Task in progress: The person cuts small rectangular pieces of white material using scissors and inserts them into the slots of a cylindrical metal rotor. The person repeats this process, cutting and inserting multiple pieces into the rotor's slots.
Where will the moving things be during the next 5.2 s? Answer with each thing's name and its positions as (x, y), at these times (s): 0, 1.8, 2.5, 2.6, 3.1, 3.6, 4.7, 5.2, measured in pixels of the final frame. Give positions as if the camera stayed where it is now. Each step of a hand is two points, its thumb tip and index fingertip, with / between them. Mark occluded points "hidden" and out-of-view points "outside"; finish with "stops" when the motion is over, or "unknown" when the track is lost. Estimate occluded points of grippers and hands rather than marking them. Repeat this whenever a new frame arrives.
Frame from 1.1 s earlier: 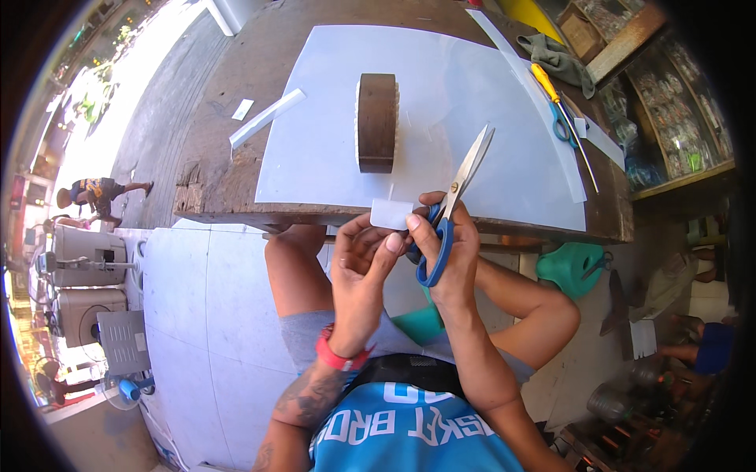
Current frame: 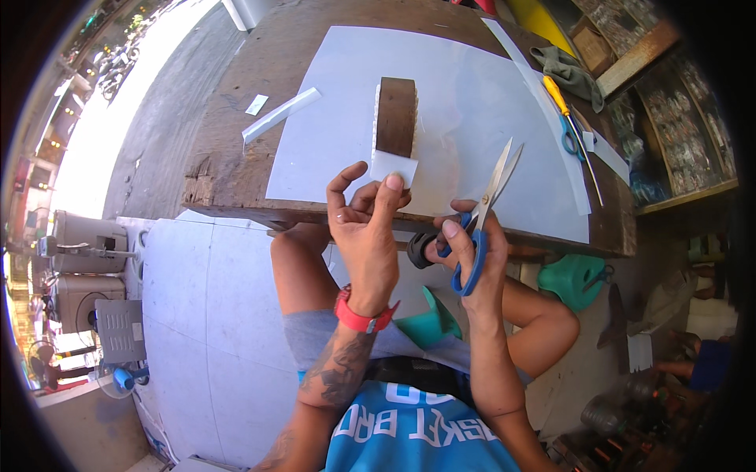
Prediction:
blue-handled scissors: (482, 215) (421, 291) (431, 280) (419, 295) (416, 298) (420, 298) (437, 255) (426, 293)
small white insulation piece: (393, 170) (395, 258) (378, 255) (380, 247) (385, 248) (382, 252) (396, 254) (400, 254)
left hand: (396, 179)/(368, 166) (395, 262)/(390, 247) (381, 252)/(378, 249) (378, 242)/(378, 240) (384, 243)/(383, 240) (385, 249)/(381, 247) (397, 255)/(385, 240) (403, 246)/(404, 242)
right hand: (448, 224)/(453, 207) (393, 315)/(406, 299) (400, 298)/(413, 283) (392, 316)/(406, 298) (392, 322)/(403, 306) (400, 330)/(409, 309) (405, 268)/(414, 252) (403, 320)/(417, 299)

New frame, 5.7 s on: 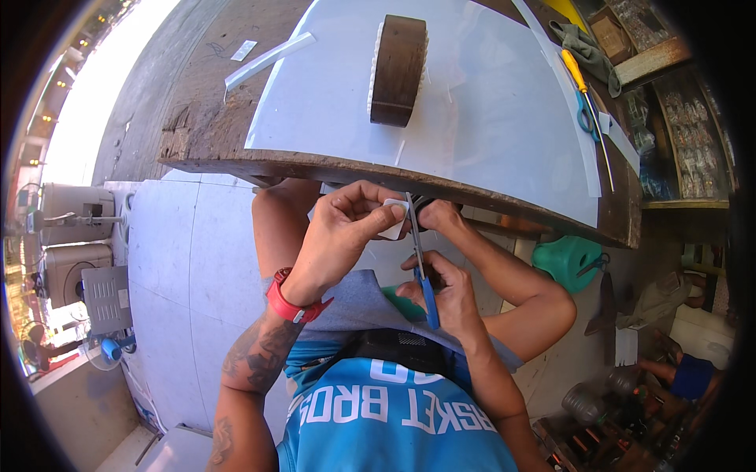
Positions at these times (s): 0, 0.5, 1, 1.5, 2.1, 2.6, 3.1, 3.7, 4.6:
blue-handled scissors: (421, 262) (425, 262) (560, 137) (564, 126) stops
small white insulation piece: (393, 218) (387, 222) hidden hidden (467, 223) (461, 209) (457, 215) (460, 222) (413, 200)
left hand: (398, 209)/(398, 207) (394, 214)/(392, 213) (312, 251)/(299, 238) unknown
right hand: (394, 290)/(409, 269) (406, 291)/(420, 265) (559, 156)/(576, 137) (545, 169)/(561, 155) (446, 238)/(453, 223) (443, 238)/(460, 198) (439, 236)/(453, 204) (443, 235)/(454, 217) (427, 225)/(423, 198)

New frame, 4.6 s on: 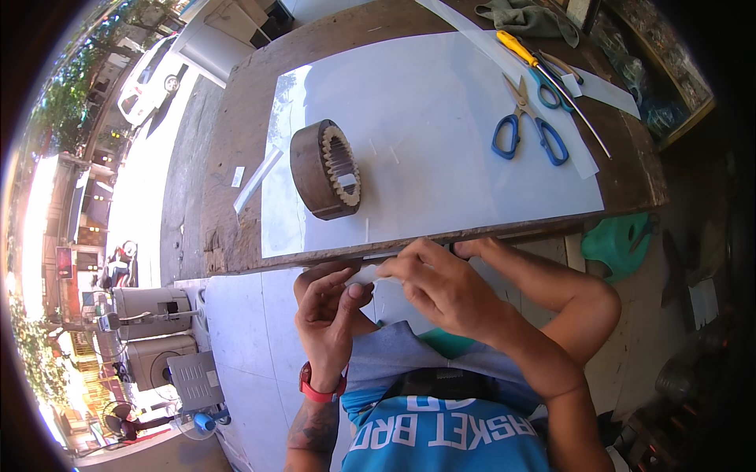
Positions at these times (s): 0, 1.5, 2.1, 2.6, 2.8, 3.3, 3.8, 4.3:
small white insulation piece: (365, 276) (324, 206) (337, 191) (339, 184) (343, 179) stops
left hand: (356, 290)/(346, 272) (288, 213)/(285, 196) (324, 255)/(276, 211) (325, 250)/(285, 217) (325, 259)/(269, 227) (329, 262)/(275, 234) (340, 274)/(334, 258) (307, 213)/(292, 181)
right hand: (402, 284)/(381, 268) (424, 220)/(421, 189) (385, 226)/(377, 189) (379, 219)/(369, 180) (384, 232)/(376, 195) (399, 236)/(389, 206) (446, 221)/(443, 201) (403, 121)/(394, 100)

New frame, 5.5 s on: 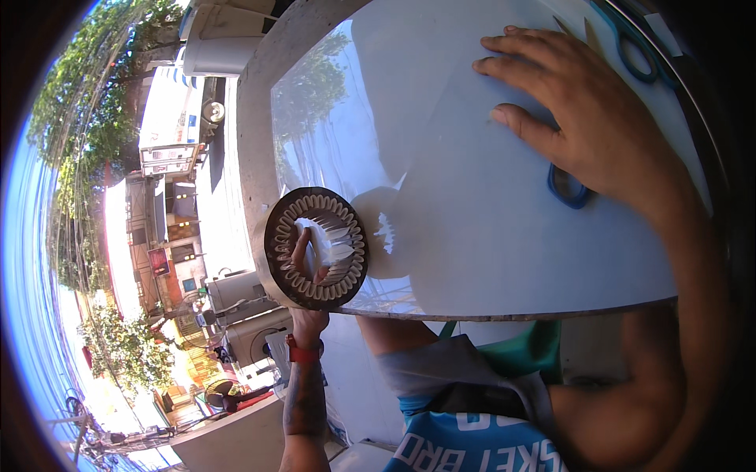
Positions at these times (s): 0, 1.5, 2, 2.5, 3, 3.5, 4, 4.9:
left hand: (330, 282)/(322, 257) (333, 295)/(327, 262) (334, 297)/(309, 255) (328, 303)/(301, 251) (323, 299)/(297, 252) (333, 308)/(310, 266) (296, 288)/(282, 263) (295, 256)/(296, 237)

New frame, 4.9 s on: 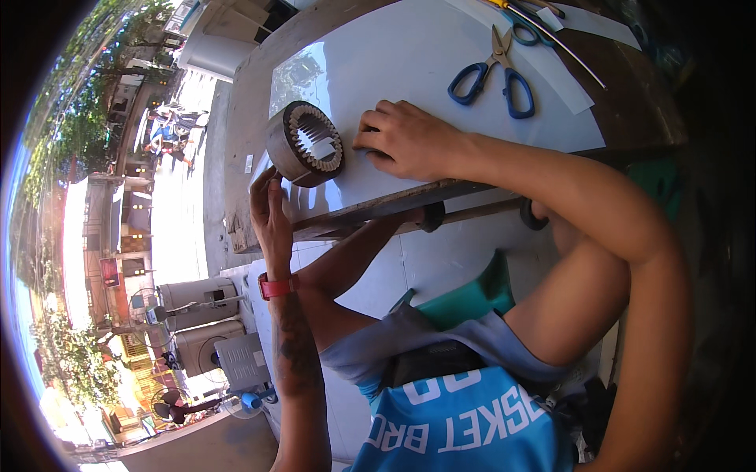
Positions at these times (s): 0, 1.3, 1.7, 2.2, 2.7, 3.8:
left hand: (272, 186)/(275, 172) (302, 170)/(301, 159) (297, 181)/(295, 162) (298, 180)/(294, 163) (278, 173)/(278, 163) (290, 182)/(287, 167)
right hand: (372, 160)/(362, 145) (381, 172)/(366, 153) (380, 173)/(369, 155) (382, 172)/(366, 154) (381, 173)/(366, 154) (366, 150)/(360, 137)

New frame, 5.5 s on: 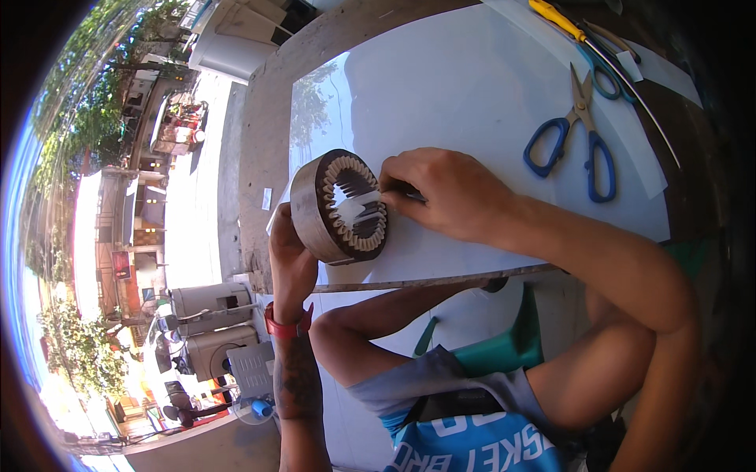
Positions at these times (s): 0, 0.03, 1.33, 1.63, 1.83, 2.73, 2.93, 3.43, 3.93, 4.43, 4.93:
small white insulation piece: (359, 205) (359, 205) (370, 193) (370, 196) (371, 190) (373, 177) (366, 195) (365, 212) stops
left hand: (331, 228)/(314, 197) (327, 228)/(311, 198) (334, 242)/(326, 224) (332, 248)/(316, 224) (334, 246)/(320, 223) (311, 245)/(313, 227) (325, 244)/(324, 225) (335, 244)/(335, 231) (342, 242)/(338, 229) (358, 269)/(326, 239) (358, 267)/(320, 235)
right hand: (390, 196)/(396, 187) (390, 196)/(396, 186) (392, 186)/(397, 179) (392, 189)/(398, 179) (394, 183)/(400, 174) (397, 186)/(392, 164) (389, 193)/(389, 169) (394, 209)/(397, 191) (398, 213)/(396, 196) (412, 227)/(405, 205) (413, 235)/(402, 214)

